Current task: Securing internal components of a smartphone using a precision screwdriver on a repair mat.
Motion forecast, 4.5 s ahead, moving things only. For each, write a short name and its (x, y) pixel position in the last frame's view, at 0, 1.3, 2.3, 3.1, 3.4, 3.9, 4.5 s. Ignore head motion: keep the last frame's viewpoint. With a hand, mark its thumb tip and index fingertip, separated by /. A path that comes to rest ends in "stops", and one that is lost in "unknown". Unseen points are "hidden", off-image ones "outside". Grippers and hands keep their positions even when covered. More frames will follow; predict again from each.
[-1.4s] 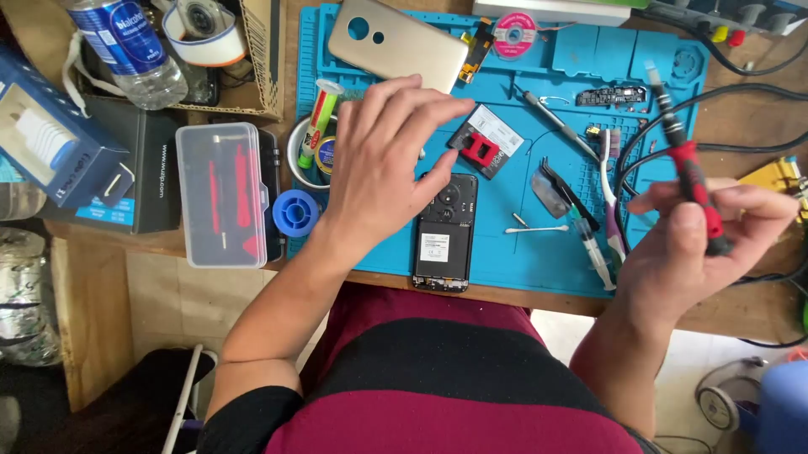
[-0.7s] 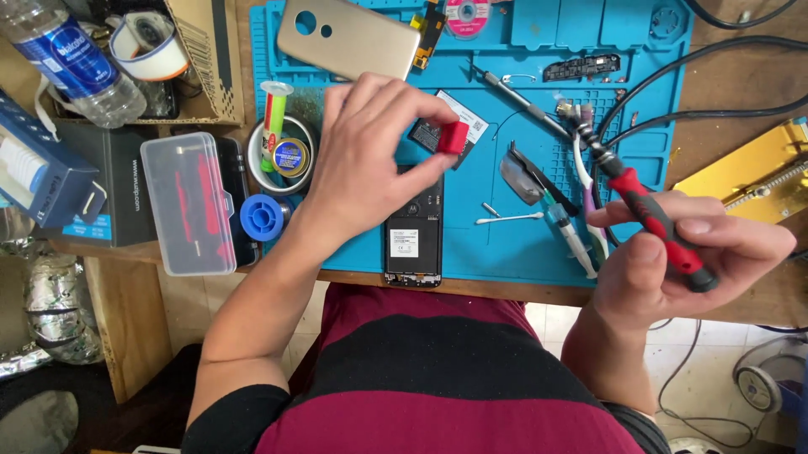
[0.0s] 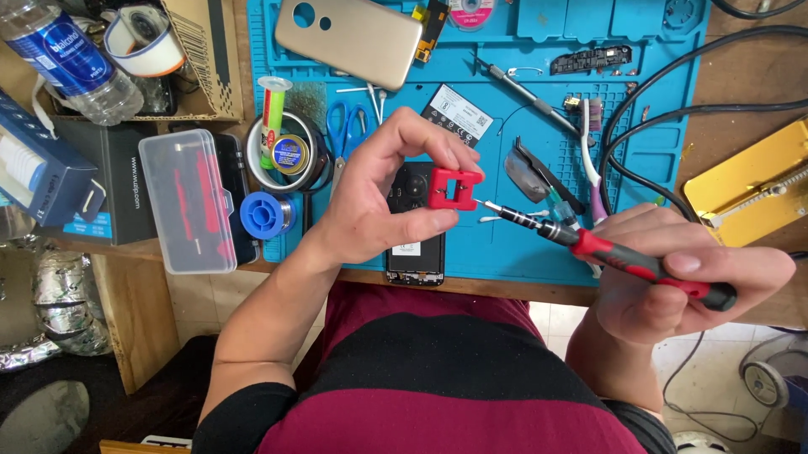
red and black precision screwdriver: (606, 252) (603, 241) (609, 240) (590, 198) (592, 198) (589, 199) (628, 206)
small red magnetizer block: (453, 189) (451, 199) (448, 191) (444, 153) (437, 155) (437, 155) (460, 145)
left hand: (451, 217)/(449, 162) (450, 222)/(450, 175) (446, 212)/(449, 164) (465, 170)/(455, 121) (468, 182)/(470, 159) (461, 169)/(463, 162) (461, 152)/(453, 142)
right hand: (669, 291)/(692, 265) (669, 270)/(689, 253) (673, 268)/(694, 253) (637, 215)/(658, 201) (641, 216)/(662, 202) (641, 219)/(660, 205) (692, 239)/(705, 225)

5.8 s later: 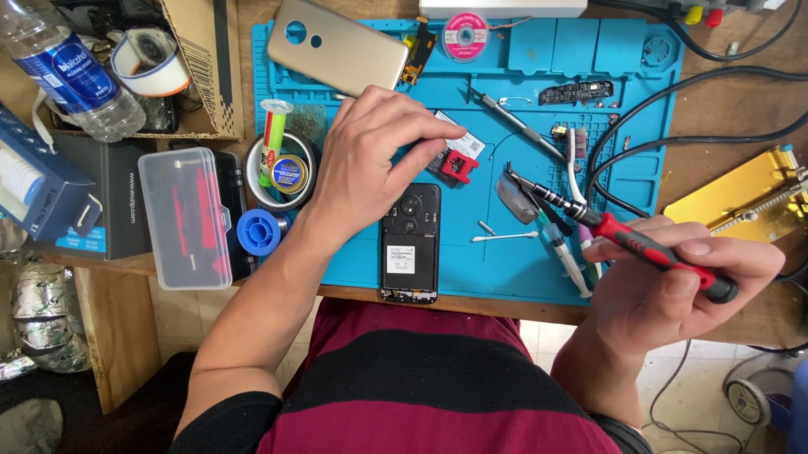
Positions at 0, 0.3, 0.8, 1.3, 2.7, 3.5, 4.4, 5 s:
red and black precision screwdriver: (624, 236) (605, 244) (595, 251) (596, 248) (579, 272) (569, 277) (584, 278) (577, 269)
left hand: (445, 141)/(459, 129) (463, 182)/(470, 158) (471, 220)/(479, 194) (463, 223)/(457, 208) (451, 193)/(462, 210) (448, 191)/(453, 211) (459, 223)/(457, 212) (455, 218)/(452, 214)
right hand: (684, 269)/(694, 252) (666, 266)/(678, 251) (658, 269)/(670, 255) (663, 266)/(673, 254) (632, 303)/(651, 285) (616, 322)/(629, 297) (654, 317)/(648, 282) (638, 302)/(645, 275)

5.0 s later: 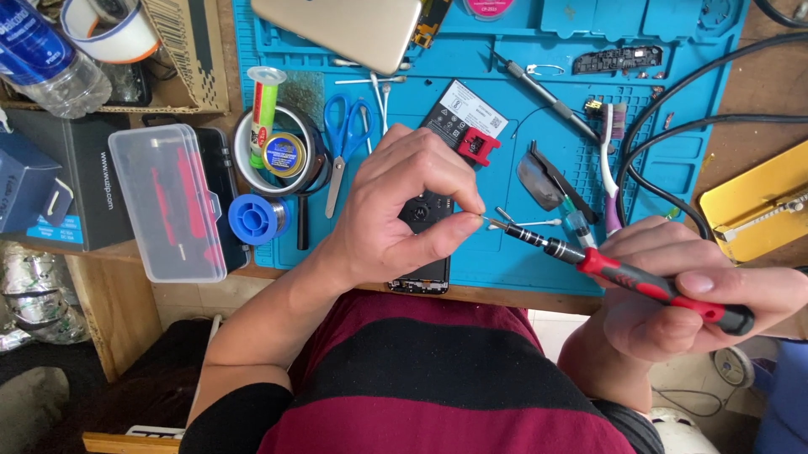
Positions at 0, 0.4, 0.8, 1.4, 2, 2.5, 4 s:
red and black precision screwdriver: (614, 271) (611, 244) (611, 230) (558, 228) (530, 220) (539, 223) (519, 194)
left hand: (481, 215)/(475, 209) (395, 184)/(395, 162) (366, 183)/(385, 177) (405, 189)/(416, 192) (356, 183)/(354, 149) (396, 181)/(418, 158) (383, 173)/(404, 158)
right hand: (687, 314)/(695, 283) (662, 294)/(692, 268) (657, 265)/(685, 226) (580, 256)/(595, 216) (524, 237)/(560, 252) (537, 243)/(571, 215) (532, 197)/(563, 178)

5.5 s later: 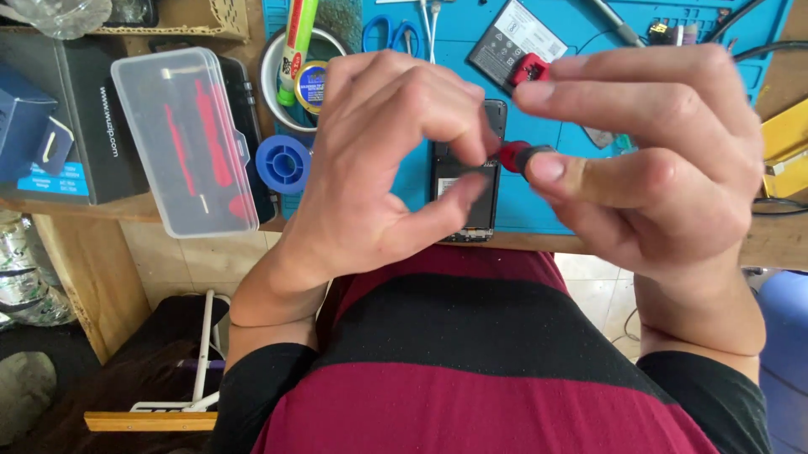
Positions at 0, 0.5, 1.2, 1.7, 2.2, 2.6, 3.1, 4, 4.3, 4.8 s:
red and black precision screwdriver: (519, 158) (512, 164) (515, 156) (515, 153) (502, 151) (506, 149) (513, 159) (522, 148) (524, 152) (516, 143)
left hand: (484, 165)/(470, 160) (519, 182)/(515, 142) (505, 171)/(543, 129) (510, 179)/(527, 119) (516, 182)/(501, 137) (511, 181)/(500, 132) (515, 190)/(504, 135) (536, 173)/(508, 112) (504, 157)/(521, 86) (503, 175)/(508, 123)
right hand: (543, 158)/(554, 169) (547, 174)/(554, 177) (520, 182)/(563, 158) (502, 186)/(569, 149) (497, 198)/(549, 153) (506, 188)/(565, 149) (547, 191)/(558, 176) (542, 178)/(572, 147) (516, 165)/(520, 120) (539, 174)/(563, 152)

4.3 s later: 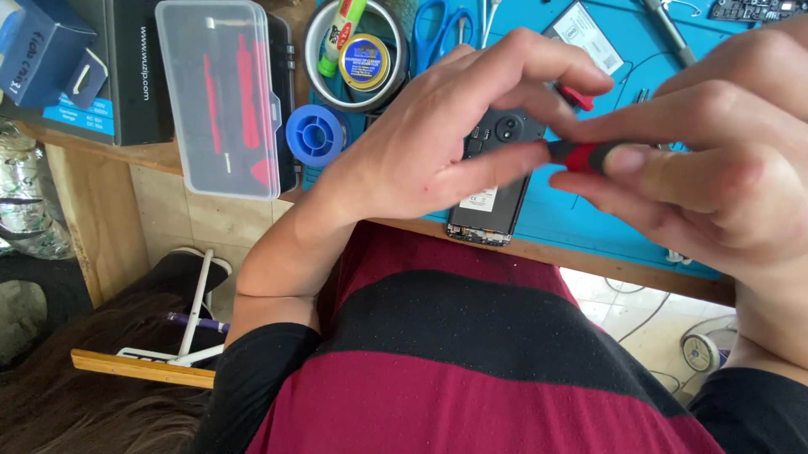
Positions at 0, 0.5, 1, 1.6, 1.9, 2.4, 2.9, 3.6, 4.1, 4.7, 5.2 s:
red and black precision screwdriver: (576, 155) (570, 145) (565, 152) (566, 151) (571, 149) (576, 157) (586, 144) (558, 155) (573, 149) (575, 177) (553, 164)
left hand: (558, 157)/(594, 84) (558, 175)/(568, 122) (568, 173)/(561, 124) (556, 170)/(541, 133) (568, 171)/(558, 134) (550, 151)/(550, 139) (572, 189)/(547, 124) (543, 149)/(548, 137) (499, 85)/(529, 89) (486, 81)/(517, 82) (467, 73)/(498, 76)
right hand: (561, 169)/(574, 123) (589, 181)/(620, 162) (555, 196)/(605, 160) (598, 166)/(597, 160) (572, 190)/(623, 165) (613, 174)/(547, 140) (605, 175)/(629, 117) (583, 173)/(580, 159) (550, 188)/(616, 151) (533, 200)/(645, 187) (553, 188)/(602, 173)

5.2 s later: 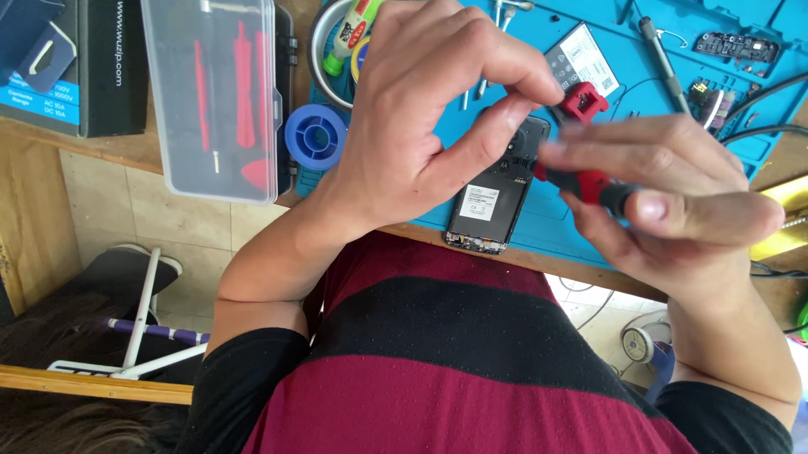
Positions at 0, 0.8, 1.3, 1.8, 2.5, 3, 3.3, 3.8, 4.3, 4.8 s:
red and black precision screwdriver: (583, 184) (582, 174) (594, 179) (603, 176) (591, 185) (608, 164) (607, 168) (591, 183) (593, 183) (600, 184)
left hand: (525, 93)/(545, 96) (610, 209)/(587, 155) (600, 226)/(616, 150) (607, 216)/(612, 138) (577, 197)/(571, 162) (578, 113)/(613, 97) (568, 88)/(591, 92) (563, 86)/(580, 104) (559, 86)/(572, 95) (565, 86)/(573, 91)
right hand: (572, 205)/(647, 199) (615, 206)/(630, 181) (622, 227)/(641, 192) (637, 210)/(660, 190) (615, 213)/(639, 207) (594, 184)/(692, 170) (579, 188)/(691, 175) (559, 194)/(652, 197) (542, 190)/(659, 195) (550, 179)/(679, 195)

